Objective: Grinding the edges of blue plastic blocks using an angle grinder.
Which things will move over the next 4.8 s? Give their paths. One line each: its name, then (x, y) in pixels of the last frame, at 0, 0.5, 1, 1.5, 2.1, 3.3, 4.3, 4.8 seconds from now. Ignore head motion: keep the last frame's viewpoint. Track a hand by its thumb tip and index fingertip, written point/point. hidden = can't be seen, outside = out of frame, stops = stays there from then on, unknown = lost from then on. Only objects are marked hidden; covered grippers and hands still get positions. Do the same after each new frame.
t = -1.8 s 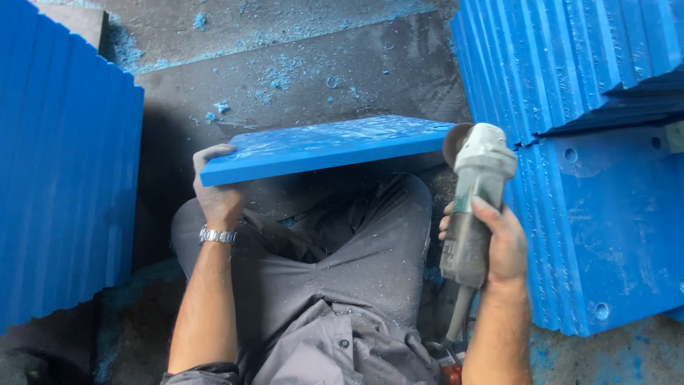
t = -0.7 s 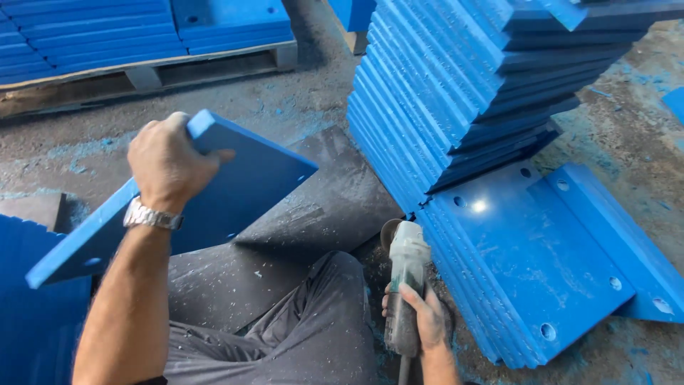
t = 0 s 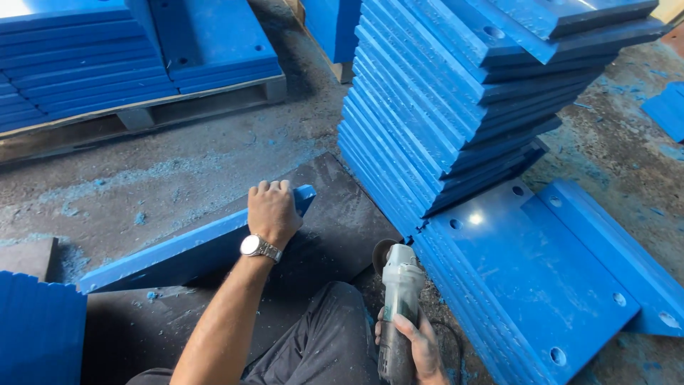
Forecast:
blue plastic block: (198, 251) (216, 257) (231, 275) (238, 279) stops
gray angle grinder: (399, 310) (384, 311) (379, 324) (377, 311) stops
left hand: (297, 212)/(285, 194) (222, 270)/(199, 248) (185, 322)/(140, 309) (197, 333)/(152, 322) (195, 336)/(168, 317) (194, 334)/(164, 313) (194, 337)/(165, 316) (195, 339)/(168, 317)
right hand: (396, 315)/(386, 306) (382, 324)/(372, 310) (375, 341)/(362, 323) (366, 330)/(361, 312) (368, 329)/(362, 301) stops

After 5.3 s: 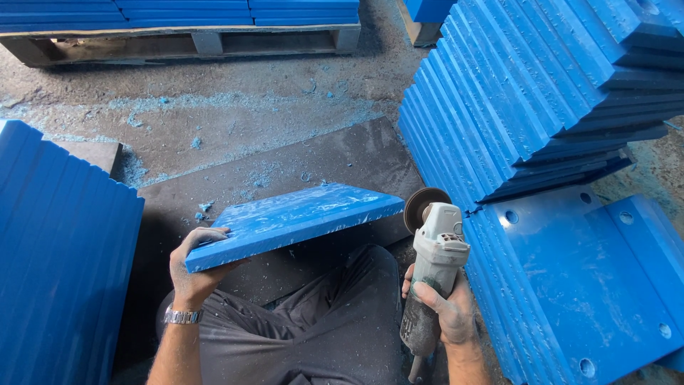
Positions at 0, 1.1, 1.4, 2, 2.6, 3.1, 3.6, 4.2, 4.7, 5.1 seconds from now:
gray angle grinder: (433, 273) (430, 273) (431, 274) (434, 274) (435, 270) (434, 261) (417, 262) (393, 269) (366, 277) (404, 269)
right hand: (419, 289)/(415, 265) (418, 290)/(414, 265) (419, 289)/(416, 263) (421, 288)/(419, 264) (422, 286)/(418, 266) (419, 278)/(421, 257) (402, 284)/(406, 264) (380, 297)/(385, 275) (352, 305)/(362, 276) (381, 289)/(387, 269)

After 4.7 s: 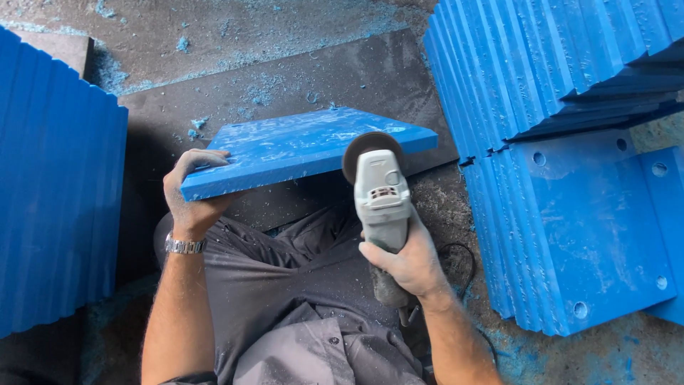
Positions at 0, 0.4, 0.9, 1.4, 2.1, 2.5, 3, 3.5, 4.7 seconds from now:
gray angle grinder: (384, 216) (428, 210) (353, 217) (288, 224) (270, 232) (293, 234) (341, 236) (490, 236) (509, 242)
left hand: (253, 187)/(224, 160) (255, 183)/(225, 156) (237, 167)/(220, 153) (252, 170)/(224, 148) (258, 170)/(230, 151) (256, 173)/(227, 151) (245, 176)/(221, 156) (246, 179)/(216, 160) (234, 171)/(213, 153)
right hand: (367, 244)/(378, 214) (400, 230)/(407, 209) (331, 251)/(339, 222) (280, 261)/(293, 211) (260, 271)/(271, 219) (277, 271)/(290, 225) (323, 265)/(333, 229) (476, 239)/(478, 214) (506, 235)/(499, 221)

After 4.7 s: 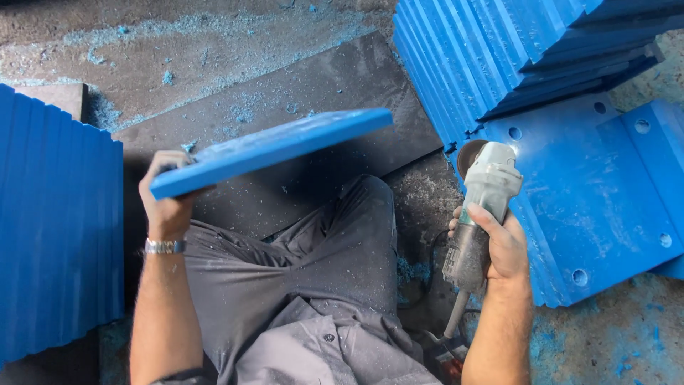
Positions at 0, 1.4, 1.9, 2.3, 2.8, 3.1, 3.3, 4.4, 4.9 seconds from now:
gray angle grinder: (480, 215) (438, 192) (436, 191) (432, 179) (430, 162) (384, 172) (354, 178) (382, 172) (274, 196)
left hand: (211, 181)/(188, 167) (336, 121)/(319, 104) (287, 159)/(265, 145) (233, 176)/(202, 167) (222, 180)/(193, 172) (222, 181)/(196, 172) (222, 180)/(194, 173) (205, 178)/(163, 166) (209, 178)/(170, 166)
right hand: (474, 208)/(470, 196) (427, 200)/(425, 187) (423, 203)/(421, 186) (419, 187)/(423, 169) (414, 169)/(420, 152) (369, 186)/(380, 165) (346, 198)/(358, 168) (359, 185)/(367, 168) (264, 222)/(276, 187)

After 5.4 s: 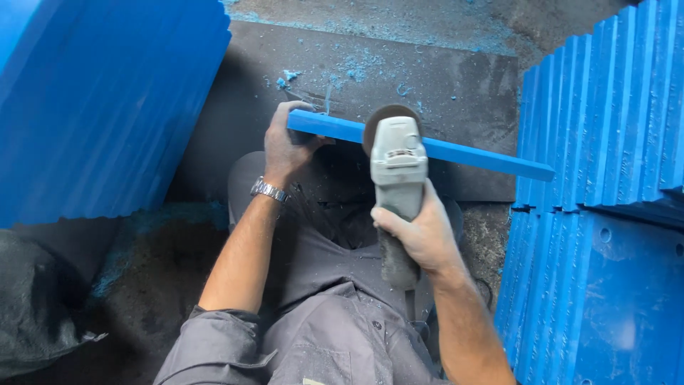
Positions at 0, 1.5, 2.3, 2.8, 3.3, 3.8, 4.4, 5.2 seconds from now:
blue plastic block: (422, 148) (422, 146) (399, 149) (444, 103) (425, 109) (457, 119) (431, 124) (430, 127)
gray angle grinder: (398, 194) (338, 202) (562, 267) (547, 306) (531, 304) (546, 283) (595, 233) (542, 213)
left hand: (327, 136)/(306, 108) (324, 136)/(308, 108) (306, 140)/(297, 116) (407, 61)/(392, 23) (522, 127)/(544, 115) (457, 138)/(471, 100) (368, 126)/(344, 90) (367, 132)/(344, 93)
right hand: (380, 209)/(396, 182) (324, 221)/(333, 195) (568, 259)/(551, 248) (558, 301)/(543, 285) (539, 300)/(527, 279) (550, 292)/(538, 261) (599, 237)/(578, 213) (531, 225)/(529, 206)

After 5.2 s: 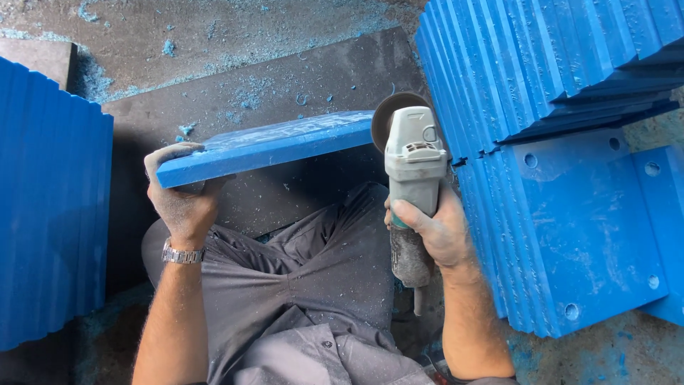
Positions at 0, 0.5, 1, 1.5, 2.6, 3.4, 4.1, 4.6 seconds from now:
blue plastic block: (294, 142) (293, 139) (298, 139) (308, 137) (315, 139) (312, 143) (308, 151) (285, 118)
gray angle grinder: (413, 186) (402, 189) (410, 195) (285, 209) (280, 210) (270, 245) (448, 209) (459, 234)
left hand: (236, 171)/(186, 148) (235, 167)/(185, 148) (235, 166)/(185, 146) (229, 159)/(190, 141) (237, 163)/(200, 143) (236, 169)/(199, 149) (235, 179)/(196, 161) (215, 144)/(150, 126)
right hand: (401, 203)/(405, 182) (383, 205)/(392, 178) (392, 205)/(392, 185) (271, 235)/(287, 198) (261, 235)/(273, 203) (262, 263)/(269, 233) (450, 203)/(434, 192) (452, 247)/(458, 224)

